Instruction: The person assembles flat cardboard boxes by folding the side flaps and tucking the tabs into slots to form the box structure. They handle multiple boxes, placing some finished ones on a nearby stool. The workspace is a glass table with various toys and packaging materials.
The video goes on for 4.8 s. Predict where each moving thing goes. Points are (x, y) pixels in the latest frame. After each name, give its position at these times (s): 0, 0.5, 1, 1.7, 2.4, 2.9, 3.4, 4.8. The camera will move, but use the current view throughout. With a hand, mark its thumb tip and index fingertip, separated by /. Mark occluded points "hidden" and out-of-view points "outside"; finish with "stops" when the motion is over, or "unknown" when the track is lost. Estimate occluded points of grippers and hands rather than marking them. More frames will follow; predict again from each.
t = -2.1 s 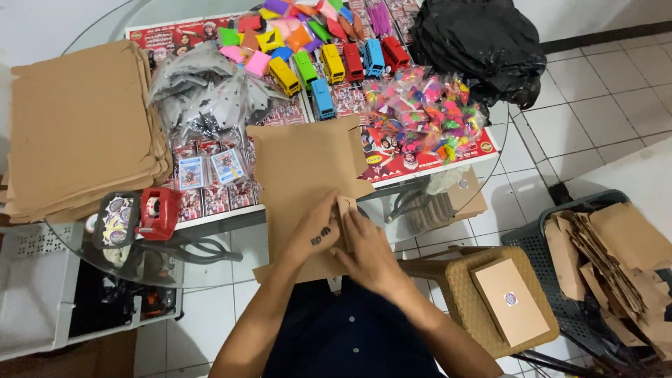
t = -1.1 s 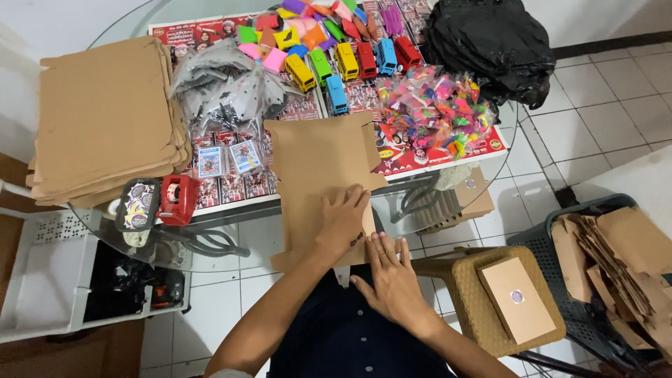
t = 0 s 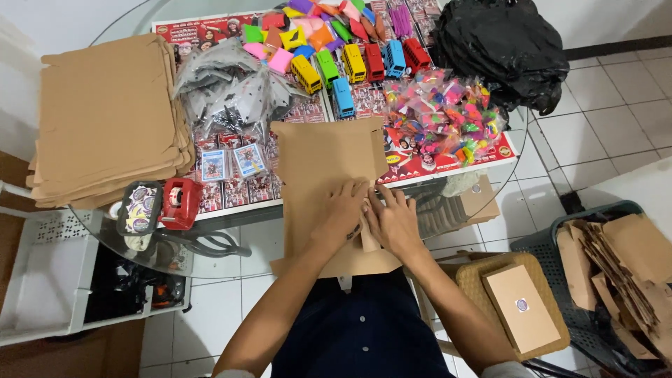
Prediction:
brown cardboard box blank: (332, 196) (331, 196) (331, 196) (330, 196) (346, 193) (347, 177) (339, 155) (346, 156)
left hand: (358, 212)/(366, 184) (359, 200)/(368, 188) (358, 197)/(368, 185) (295, 195)/(279, 177) (303, 175)/(298, 186) (294, 175)/(294, 170) (294, 167)/(279, 159) (315, 227)/(310, 226)
right hand: (366, 207)/(368, 192) (371, 197)/(372, 185) (372, 205)/(370, 194) (365, 216)/(368, 175) (374, 164)/(384, 170) (395, 152)/(400, 152) (387, 161)/(389, 156) (388, 210)/(410, 196)

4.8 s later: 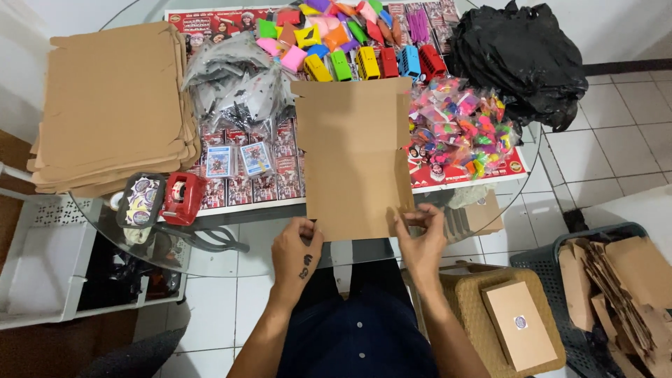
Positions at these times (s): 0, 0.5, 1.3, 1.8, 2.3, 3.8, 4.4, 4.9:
brown cardboard box blank: (355, 161) (356, 161) (361, 157) (365, 159) (358, 161) (359, 166) stops
left hand: (319, 231)/(314, 230) (328, 236)/(323, 240) (326, 235)/(322, 222) (326, 223)/(323, 221) (332, 240)/(323, 234) (317, 181)/(316, 170) (327, 176)/(311, 167) (313, 171)/(323, 164)
right hand: (394, 219)/(418, 206) (381, 242)/(393, 224) (383, 240)/(403, 218) (393, 237)/(401, 221) (395, 232)/(403, 226) (406, 173)/(409, 170) (400, 177)/(400, 165) (400, 170)/(403, 163)

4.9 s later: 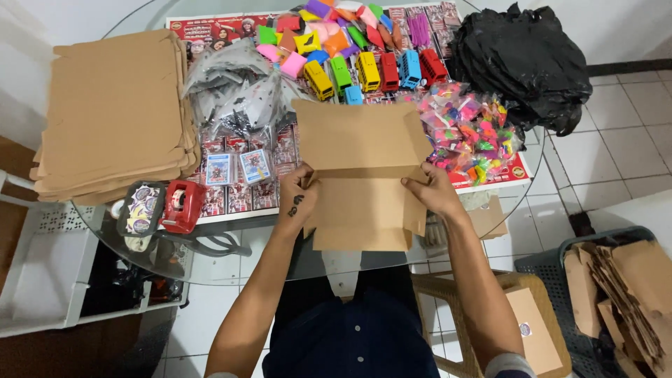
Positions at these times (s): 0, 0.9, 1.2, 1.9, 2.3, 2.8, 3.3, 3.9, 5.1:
brown cardboard box blank: (362, 177) (362, 181) (361, 183) (359, 191) (363, 193) (365, 215) (361, 219) (364, 213) (358, 220)
left hand: (312, 181)/(322, 174) (316, 191)/(321, 182) (338, 180)/(330, 174) (326, 180)/(324, 170) (319, 185)/(319, 185) (325, 188)/(326, 178) (327, 202)/(323, 183) (340, 182)/(320, 152) (301, 158)/(304, 190)
right hand: (399, 181)/(403, 173) (402, 181)/(406, 195) (391, 190)/(395, 179) (407, 174)/(405, 185) (403, 169)/(405, 170) (401, 182)/(398, 175) (401, 189)/(393, 182) (403, 175)/(409, 171) (420, 154)/(415, 183)

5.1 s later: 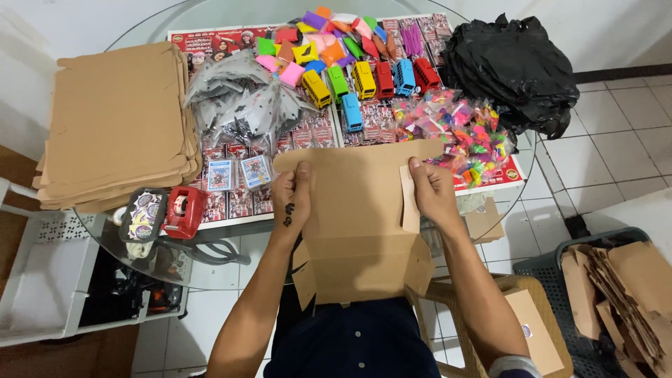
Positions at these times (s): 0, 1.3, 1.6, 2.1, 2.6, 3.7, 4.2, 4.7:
brown cardboard box blank: (359, 223) (364, 211) (359, 215) (361, 231) (363, 241) (358, 237) (356, 232) (355, 210)
left hand: (302, 162)/(305, 194) (331, 187)/(327, 185) (307, 170)/(293, 139) (293, 165)/(296, 155) (319, 174)/(320, 166) (308, 174)/(309, 179) (316, 170)/(310, 161) (295, 153)/(290, 148)
right hand: (417, 157)/(413, 185) (409, 193)/(406, 189) (417, 161)/(406, 156) (465, 157)/(422, 130) (409, 159)/(400, 149) (410, 154)/(402, 158) (395, 181)/(410, 153) (404, 179)/(403, 191)

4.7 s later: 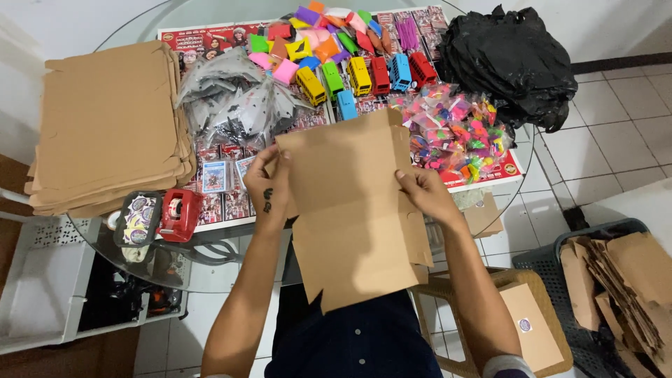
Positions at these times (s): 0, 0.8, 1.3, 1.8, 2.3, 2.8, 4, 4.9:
brown cardboard box blank: (352, 208) (348, 199) (350, 208) (349, 209) (356, 220) (365, 228) (374, 213) (374, 221)
left hand: (289, 152)/(283, 147) (333, 145)/(312, 120) (368, 209)/(374, 193) (376, 186)/(387, 172) (376, 138)/(380, 131) (380, 145)/(381, 139) (382, 230)/(390, 216) (378, 187)/(371, 199)
right hand: (401, 175)/(400, 187) (395, 193)/(391, 188) (397, 209)/(403, 193) (405, 213)/(404, 214) (412, 219)/(411, 229) (421, 220)/(429, 238) (417, 187)/(416, 187) (406, 221)/(400, 223)

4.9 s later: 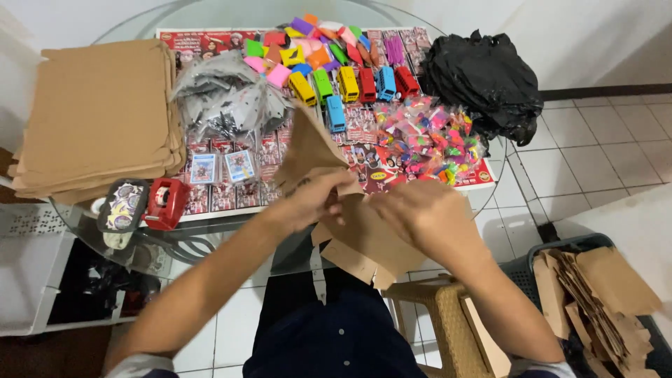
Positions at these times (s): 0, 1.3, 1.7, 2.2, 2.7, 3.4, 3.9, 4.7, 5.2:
brown cardboard box blank: (352, 205) (316, 190) (304, 205) (300, 205) (300, 207) (340, 201) (355, 175) stops
left hand: (357, 176)/(350, 187) (347, 186)/(347, 169) (336, 190)/(332, 174) (309, 212)/(307, 200) (344, 200)/(334, 192) (400, 203)/(380, 200) (398, 195)/(399, 193) (396, 199)/(393, 193) (307, 187)/(276, 173)
right hand: (379, 201)/(374, 204) (382, 177)/(384, 181) (369, 185)/(373, 196) (360, 186)/(364, 195) (360, 187)/(361, 195) (401, 195)/(397, 197) (403, 199)/(399, 201) (402, 192)/(404, 198) (396, 182)/(396, 189)

